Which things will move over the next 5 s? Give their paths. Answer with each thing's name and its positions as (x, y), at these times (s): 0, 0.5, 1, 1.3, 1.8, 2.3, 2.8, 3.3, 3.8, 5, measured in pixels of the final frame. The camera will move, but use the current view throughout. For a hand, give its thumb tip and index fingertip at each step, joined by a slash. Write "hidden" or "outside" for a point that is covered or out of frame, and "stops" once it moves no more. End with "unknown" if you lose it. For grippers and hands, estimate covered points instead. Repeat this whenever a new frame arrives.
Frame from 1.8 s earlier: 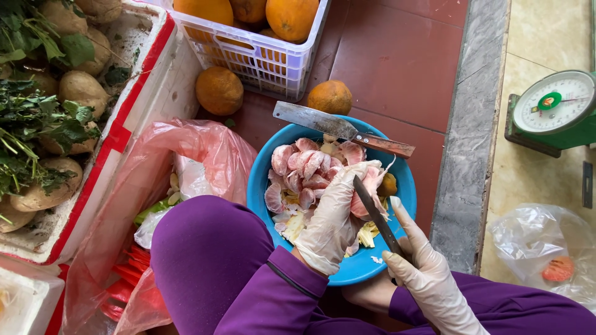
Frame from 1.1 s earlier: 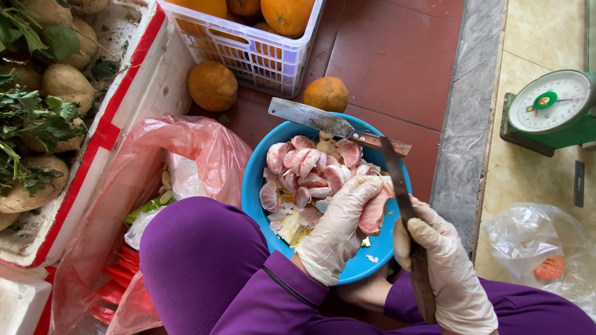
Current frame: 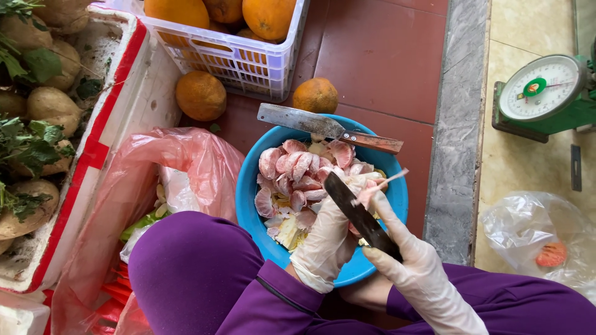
dark-bladed knife with brown wooden handle: (374, 231) (400, 232) (431, 207) (406, 209) (362, 244) stops
pink pomelo segment: (361, 207) (361, 214) (372, 221) (368, 238) (355, 200) (358, 198) (363, 201) (376, 197) (374, 196) (357, 188)
left hand: (371, 190)/(379, 178) (364, 184)/(381, 179) (378, 199)/(390, 195) (381, 213)/(401, 227) (349, 173)/(372, 173) (347, 173)/(360, 174) (357, 175)/(359, 179) (377, 183)/(380, 181) (363, 176)/(380, 178) (339, 164)/(353, 155)
right hand: (368, 259)/(377, 205) (392, 227)/(376, 200) (433, 199)/(402, 170) (404, 198)/(396, 186) (370, 219)/(370, 216) (374, 209)/(369, 201) (374, 203)/(372, 199) (382, 198)/(380, 198) (385, 197)/(381, 197) (369, 205)/(370, 204)

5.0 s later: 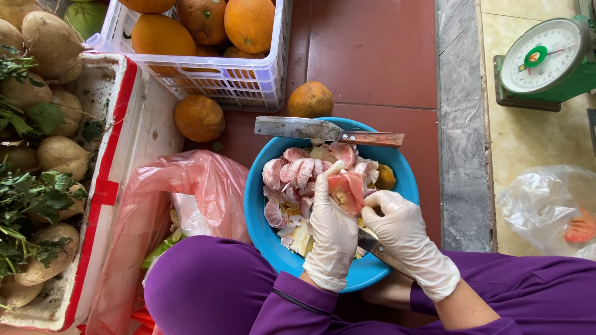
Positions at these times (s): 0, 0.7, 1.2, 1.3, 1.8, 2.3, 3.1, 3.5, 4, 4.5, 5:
pink pomelo segment: (347, 192) (352, 198) (363, 209) (362, 209) (372, 213) (288, 179) (254, 142) (231, 133) (193, 133) (174, 134) (184, 135)
left hand: (323, 172)/(337, 160) (343, 170)/(338, 182) (362, 182)/(364, 188) (365, 187)/(373, 186) (368, 191)/(377, 192) (269, 158)/(286, 146) (241, 127)/(247, 107) (215, 118)/(223, 100) (174, 120)/(182, 100) (154, 124)/(163, 103) (166, 123)/(174, 103)
right hand: (364, 207)/(364, 206) (361, 210)/(361, 214) (396, 185)/(391, 172) (407, 201)/(400, 155) (404, 213)/(401, 204) (412, 218)/(407, 203) (356, 273)/(350, 243) (348, 162)/(347, 163) (312, 180)/(282, 157) (290, 172)/(288, 147) (306, 170)/(300, 168)

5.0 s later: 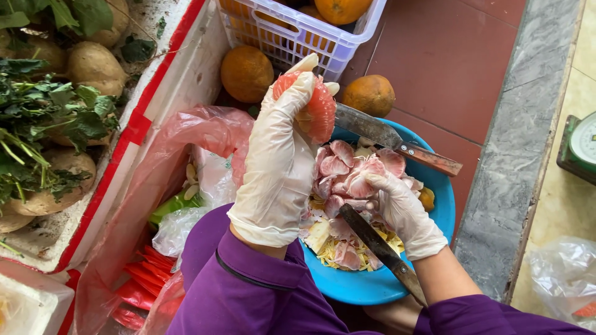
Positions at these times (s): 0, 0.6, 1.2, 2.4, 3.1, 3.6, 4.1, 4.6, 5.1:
left hand: (304, 86)/(311, 61) (308, 84)/(316, 58) (308, 87)/(315, 63) (313, 89)/(318, 65) (305, 85)/(314, 63) (303, 80)/(312, 57) (312, 85)/(320, 63) (315, 84)/(324, 61) (317, 85)/(322, 62)
right hand: (373, 177)/(361, 171) (352, 181)/(347, 177) (320, 213)/(319, 186) (392, 194)/(389, 183) (343, 192)/(347, 191) (339, 152)/(342, 141) (355, 170)/(354, 165) (353, 172)/(356, 168) (306, 189)/(307, 188)

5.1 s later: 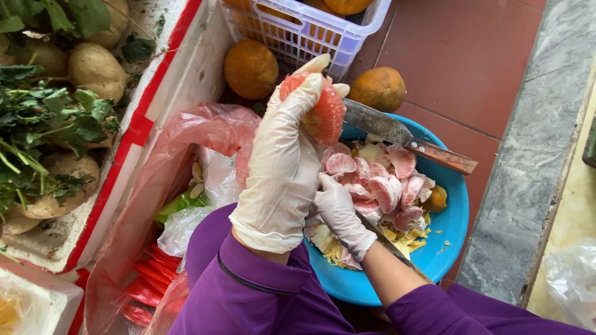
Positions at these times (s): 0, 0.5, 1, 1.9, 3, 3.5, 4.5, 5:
pink pomelo segment: (319, 107) (343, 107) (445, 224) (472, 242) (458, 241) (454, 236) (462, 234) (465, 242)
left hand: (313, 88)/(319, 62) (336, 90)/(331, 58) (446, 202)/(423, 190) (490, 241)/(472, 223) (472, 235)/(467, 218) (468, 231)/(456, 215) (495, 245)/(482, 217) (521, 261)/(507, 234)
right hand: (310, 192)/(311, 191) (382, 260)/(385, 214) (445, 246)/(471, 206) (486, 241)/(487, 230) (479, 236)/(476, 228) (470, 234)/(467, 230) (463, 236)/(465, 234) (455, 243)/(457, 233)

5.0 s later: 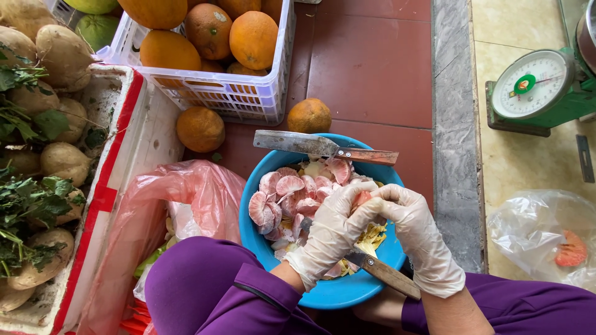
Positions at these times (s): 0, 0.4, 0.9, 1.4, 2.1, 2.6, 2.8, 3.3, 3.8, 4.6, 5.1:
pink pomelo segment: (361, 203) (366, 204) (344, 194) (347, 192) (353, 192) (326, 191) (330, 186) (335, 187) (348, 188) (355, 195) (351, 194)
left hand: (381, 200)/(379, 184) (361, 186)/(376, 185) (339, 165)/(347, 166) (343, 168)/(343, 169) (367, 181)/(366, 177) (321, 155)/(335, 158) (310, 153)/(342, 151) (313, 160)/(340, 151) (350, 177)/(353, 157) (357, 182)/(356, 166) (352, 185)/(351, 167)
right hand: (367, 209)/(369, 200) (370, 204)/(369, 202) (349, 209)/(350, 210) (354, 213)/(356, 212) (366, 196)/(366, 192) (398, 192)/(398, 194) (338, 265)/(339, 231) (347, 242)/(339, 227) (350, 197)/(357, 185) (362, 199)/(367, 188) (361, 204)/(365, 189)

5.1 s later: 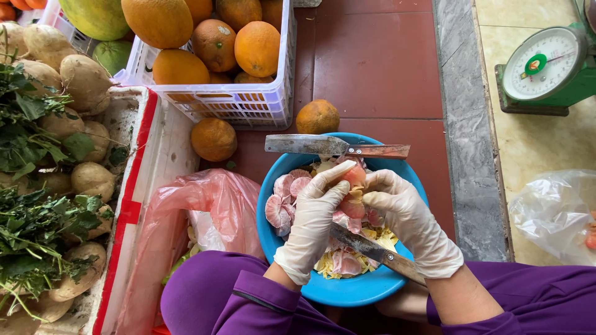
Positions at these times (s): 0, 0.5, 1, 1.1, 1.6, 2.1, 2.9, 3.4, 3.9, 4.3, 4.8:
pink pomelo segment: (352, 189) (348, 200) (342, 205) (341, 206) (341, 200) (346, 191) (335, 199) (344, 204) (346, 205) (342, 200) (338, 198)
left hand: (351, 180)/(348, 163) (343, 193)/(340, 172) (341, 200)/(336, 179) (342, 201)/(338, 180) (344, 207)/(334, 176) (342, 200)/(344, 178) (339, 205)/(322, 175) (344, 204)/(329, 178) (343, 204)/(331, 181) (340, 202)/(328, 179) (334, 200)/(323, 179)
right hand: (363, 198)/(366, 184) (362, 208)/(363, 193) (353, 221)/(351, 198) (347, 220)/(347, 196) (349, 217)/(349, 210) (337, 212)/(342, 209) (348, 210)/(349, 203) (349, 220)/(344, 210) (351, 220)/(347, 212) (351, 219)/(347, 209) (348, 223)/(347, 209)

